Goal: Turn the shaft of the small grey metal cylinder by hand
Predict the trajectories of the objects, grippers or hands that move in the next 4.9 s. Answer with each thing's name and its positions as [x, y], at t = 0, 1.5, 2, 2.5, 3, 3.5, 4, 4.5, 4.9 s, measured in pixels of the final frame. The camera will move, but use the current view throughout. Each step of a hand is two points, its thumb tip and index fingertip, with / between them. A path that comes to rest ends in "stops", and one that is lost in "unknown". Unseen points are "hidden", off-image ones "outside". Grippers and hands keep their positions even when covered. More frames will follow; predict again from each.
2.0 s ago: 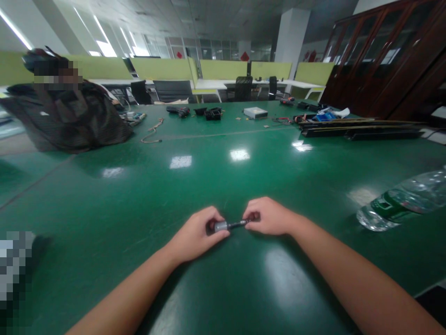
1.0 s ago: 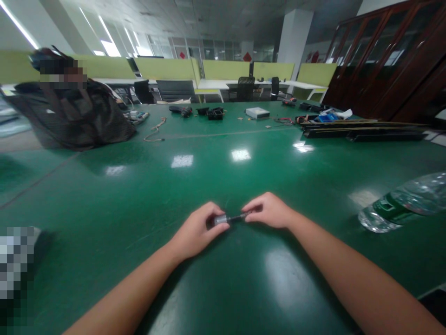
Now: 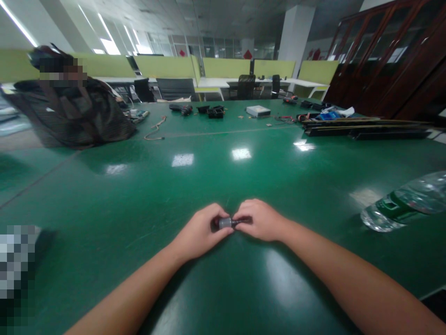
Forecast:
right hand: [236, 227]/[233, 224] [244, 226]/[242, 223] [257, 219]/[255, 215] [236, 229]/[232, 225] [239, 230]/[233, 226] [242, 228]/[235, 226] [242, 230]/[237, 226] stops

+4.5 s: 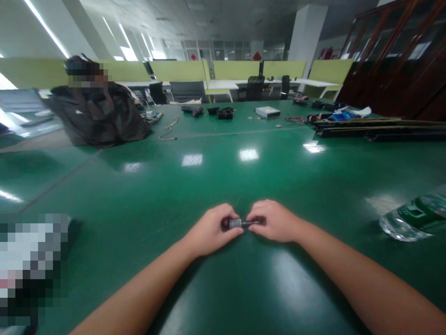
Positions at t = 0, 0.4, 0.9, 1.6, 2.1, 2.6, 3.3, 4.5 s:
right hand: [250, 229]/[246, 225] [250, 230]/[247, 228] [258, 226]/[254, 224] [245, 228]/[242, 225] [250, 228]/[243, 225] [252, 229]/[245, 226] [254, 227]/[247, 225] [260, 224]/[256, 222]

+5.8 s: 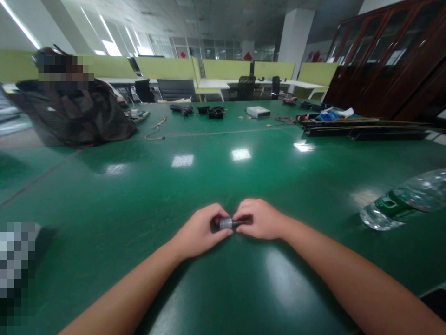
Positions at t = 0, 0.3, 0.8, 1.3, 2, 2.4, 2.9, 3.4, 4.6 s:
right hand: [239, 229]/[233, 225] [241, 227]/[235, 225] [243, 227]/[237, 224] [244, 227]/[241, 223] [251, 225]/[248, 221] [255, 223]/[252, 219] [241, 226]/[234, 222] [240, 227]/[234, 224] [243, 227]/[237, 224]

